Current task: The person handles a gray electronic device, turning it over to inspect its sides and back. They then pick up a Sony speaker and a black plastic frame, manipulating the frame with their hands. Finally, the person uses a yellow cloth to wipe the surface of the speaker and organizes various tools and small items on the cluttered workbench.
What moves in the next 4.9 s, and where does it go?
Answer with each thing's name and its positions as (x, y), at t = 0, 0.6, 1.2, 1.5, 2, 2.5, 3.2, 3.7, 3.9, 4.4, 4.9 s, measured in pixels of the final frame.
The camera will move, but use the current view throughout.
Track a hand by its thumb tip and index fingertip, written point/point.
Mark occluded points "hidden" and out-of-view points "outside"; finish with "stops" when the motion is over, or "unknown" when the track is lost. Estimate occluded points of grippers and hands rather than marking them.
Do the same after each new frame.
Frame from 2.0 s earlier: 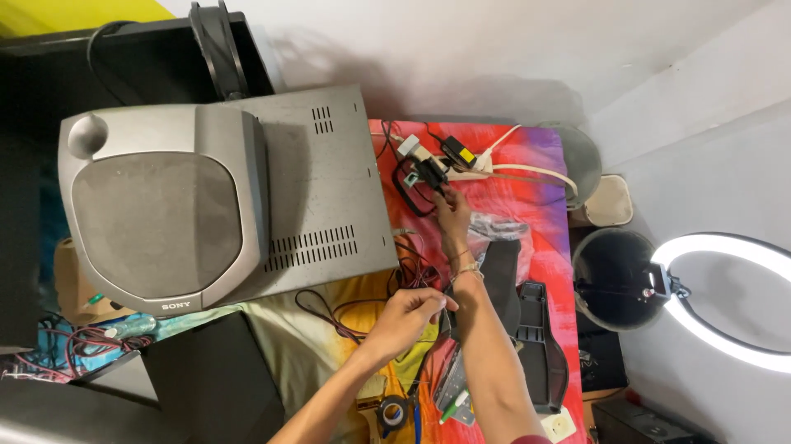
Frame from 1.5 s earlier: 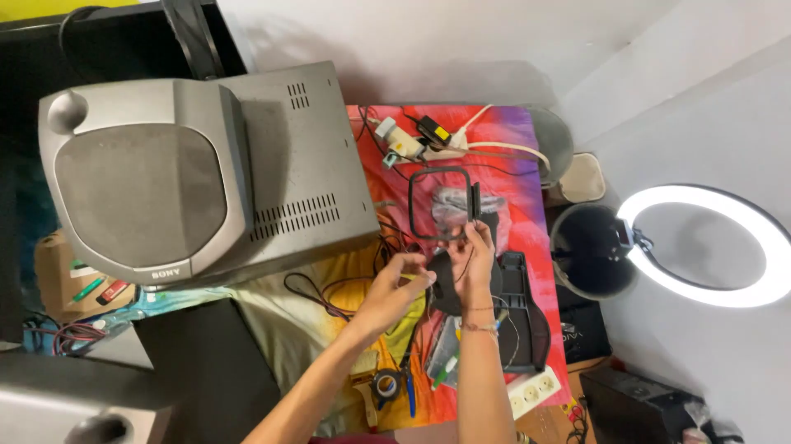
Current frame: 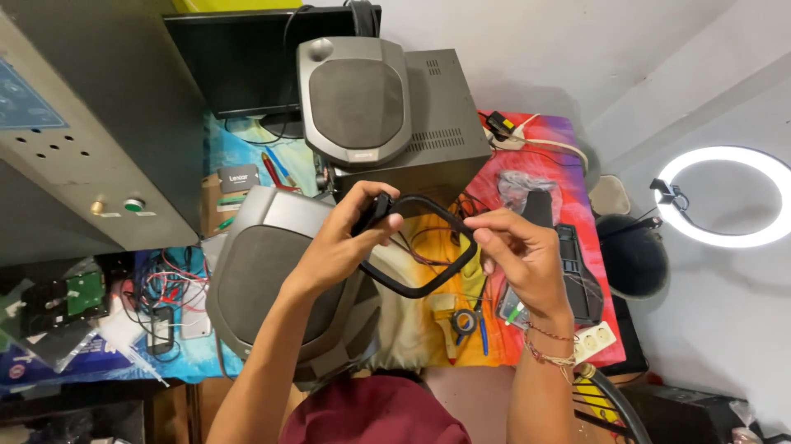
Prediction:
black plastic loop antenna frame with base and wire: (415, 244) (422, 190) (409, 159) (438, 195) (436, 213) (439, 218) (441, 241) (440, 264) (434, 274) (431, 259) (425, 273)
left hand: (396, 221)/(396, 196) (359, 180)/(375, 173) (344, 169)/(366, 162) (395, 191)/(398, 175) (399, 197)/(399, 184) (420, 195)/(420, 184) (426, 188)/(445, 194) (426, 192)/(459, 216) (427, 198)/(463, 227) (391, 271)/(445, 238) (393, 255)/(433, 228)
right hand: (479, 233)/(470, 220) (483, 243)/(476, 216) (437, 259)/(437, 255) (420, 281)/(428, 271) (427, 279)/(441, 283) (433, 280)/(442, 285) (433, 258)/(467, 257) (455, 246)/(474, 242) (467, 249)/(474, 239) (473, 238)/(480, 229) (464, 239)/(466, 238)

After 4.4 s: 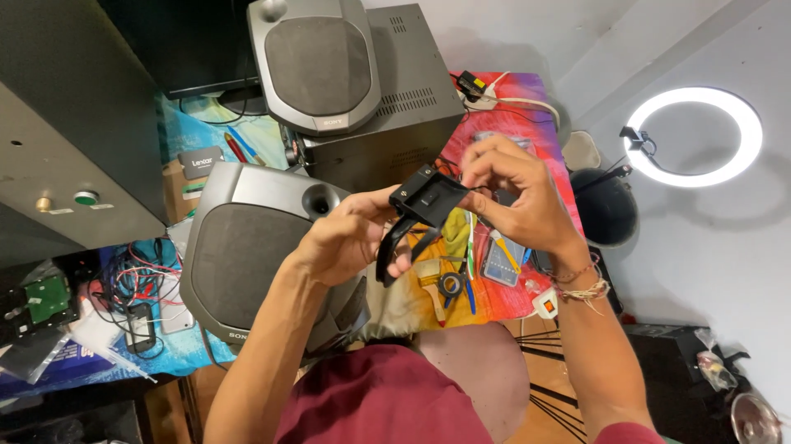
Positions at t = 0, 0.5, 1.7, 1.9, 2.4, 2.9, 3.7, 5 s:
black plastic loop antenna frame with base and wire: (414, 222) (410, 236) (398, 182) (411, 160) (425, 118) (445, 109) (464, 145) (453, 150)
left hand: (375, 238)/(426, 201) (375, 222)/(413, 191) (329, 170)/(371, 119) (343, 160)/(375, 101) (374, 138)/(379, 72) (446, 131)/(407, 78) (465, 143)/(463, 106) (439, 139)/(458, 107)
right hand: (455, 197)/(461, 187) (446, 199)/(448, 198) (469, 199)/(452, 202) (481, 198)/(461, 190) (459, 192)/(445, 178) (452, 211)/(452, 198) (471, 169)/(473, 160) (489, 163)/(495, 167)

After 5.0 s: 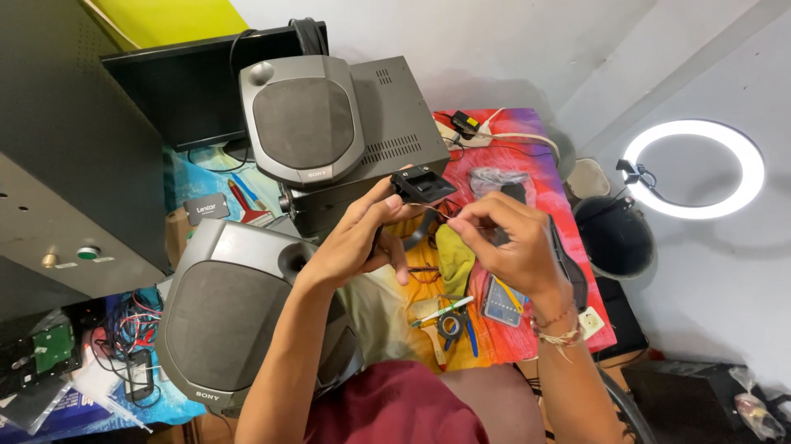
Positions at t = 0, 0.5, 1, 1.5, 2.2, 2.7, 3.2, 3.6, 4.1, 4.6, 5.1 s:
black plastic loop antenna frame with base and wire: (417, 207) (419, 232) (393, 223) (383, 200) (366, 232) (387, 200) (391, 166) (417, 165) (447, 155) (464, 223) (469, 193)
left hand: (398, 200)/(421, 164) (395, 215)/(431, 196) (342, 198)/(380, 162) (309, 196)/(336, 195) (313, 216)/(356, 181) (324, 195)/(341, 192) (337, 176)/(349, 152) (412, 180)/(395, 135) (448, 166)/(424, 136) (489, 201)/(467, 183) (491, 173)/(481, 180)
right hand: (454, 218)/(459, 223) (467, 205)/(471, 206) (475, 215)/(467, 226) (453, 241)/(440, 254) (545, 211)/(524, 217) (449, 249)/(435, 263) (394, 264)/(384, 274) (408, 265)/(412, 270) (447, 262)/(452, 263) (477, 235)/(483, 230) (486, 187)/(494, 181)

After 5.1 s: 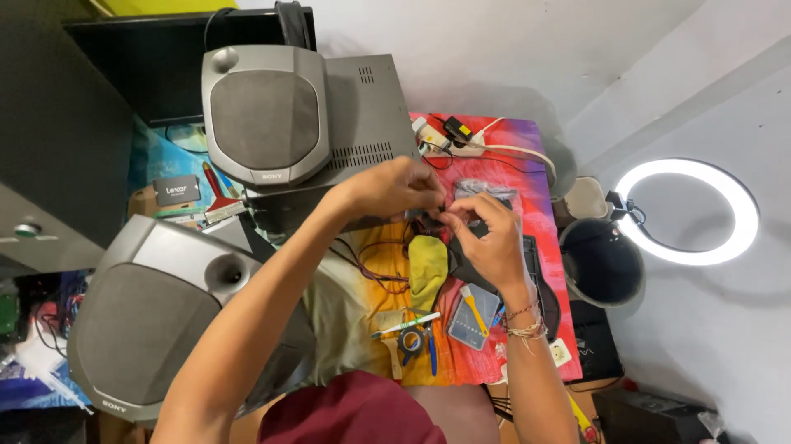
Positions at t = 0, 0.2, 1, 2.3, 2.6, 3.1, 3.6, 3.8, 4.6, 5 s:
black plastic loop antenna frame with base and wire: (423, 220) (398, 207) (394, 179) (407, 161) (410, 157) (402, 152) (402, 145) (403, 146) (408, 132) (396, 121)
left hand: (447, 201)/(439, 206) (438, 182)/(437, 188) (419, 147)/(438, 151) (420, 107)/(427, 114) (419, 99)/(425, 108) (396, 93)/(409, 99) (392, 84)/(401, 90) (390, 83)/(400, 90) (402, 68)/(412, 71) (377, 72)/(385, 73)
right hand: (440, 215)/(449, 211) (447, 190)/(454, 192) (451, 163)/(454, 176) (457, 149)/(456, 160) (447, 151)/(447, 163) (450, 159)/(447, 162) (454, 157)/(449, 157) (453, 161)/(446, 159) (445, 157)/(448, 152) (437, 151)/(442, 132)

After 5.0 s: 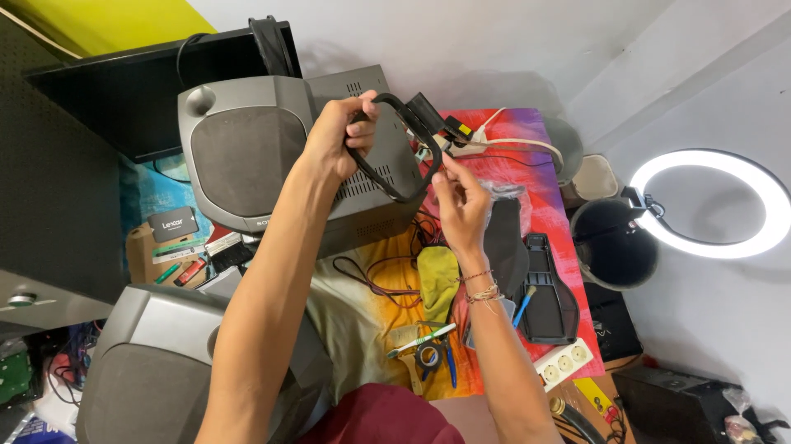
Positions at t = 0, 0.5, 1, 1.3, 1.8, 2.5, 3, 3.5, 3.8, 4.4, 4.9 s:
black plastic loop antenna frame with base and wire: (393, 146) (390, 127) (381, 132) (381, 128) (377, 129) stops
gray Sony speaker: (173, 385) (173, 385) (173, 385) (173, 385) (173, 385) (173, 385) (174, 400) (156, 395) (183, 390) (194, 395) (197, 392)
left hand: (368, 104)/(376, 98) (350, 75)/(350, 101) (345, 121)/(345, 104) (348, 108)/(347, 101) (339, 116)/(347, 103) (268, 180)/(290, 180) (165, 341)/(122, 310) (133, 370)/(116, 313) (134, 368)/(111, 315) (174, 380)/(121, 339) (157, 394)/(96, 356)
right hand: (440, 181)/(444, 160) (419, 156)/(426, 150) (410, 131)/(414, 135) (406, 126)/(414, 123) (431, 130)/(426, 109) (334, 211)/(334, 186) (225, 327)/(211, 308) (241, 355)/(265, 320) (229, 366)/(275, 312) (191, 336)/(196, 281) (226, 352)/(252, 290)

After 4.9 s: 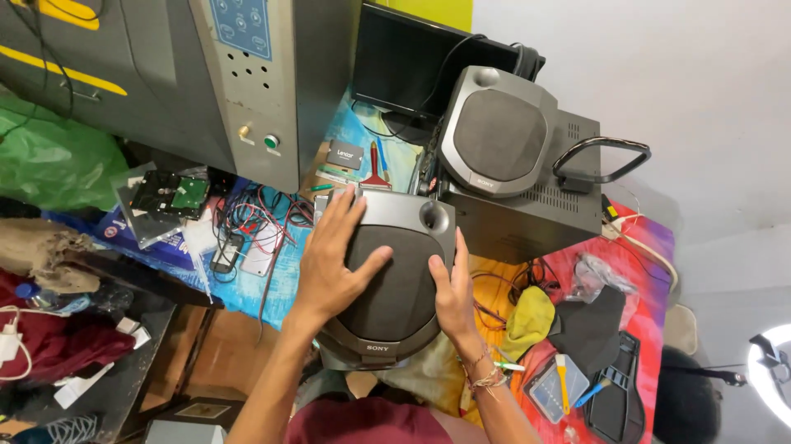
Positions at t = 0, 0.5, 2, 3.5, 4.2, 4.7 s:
gray Sony speaker: (381, 276) (385, 266) (343, 257) stops
yellow and gray cloth: (529, 321) (529, 321) (529, 321) (530, 322) (500, 319) (509, 343)
green and white pen: (508, 366) (508, 366) (542, 367) (523, 363) hidden hidden
small yellow brush: (564, 384) (564, 384) (564, 384) (549, 353) (524, 313) hidden
left hand: (394, 253)/(370, 202) (384, 236)/(368, 196) (547, 369)/(533, 362) (546, 332)/(561, 305) (493, 295)/(500, 293) (526, 331)/(522, 314)
right hand: (433, 257)/(458, 226) (433, 240)/(454, 215) (579, 377)/(574, 371) (550, 379)/(550, 365) (513, 343)/(524, 331) (538, 341)/(528, 321)

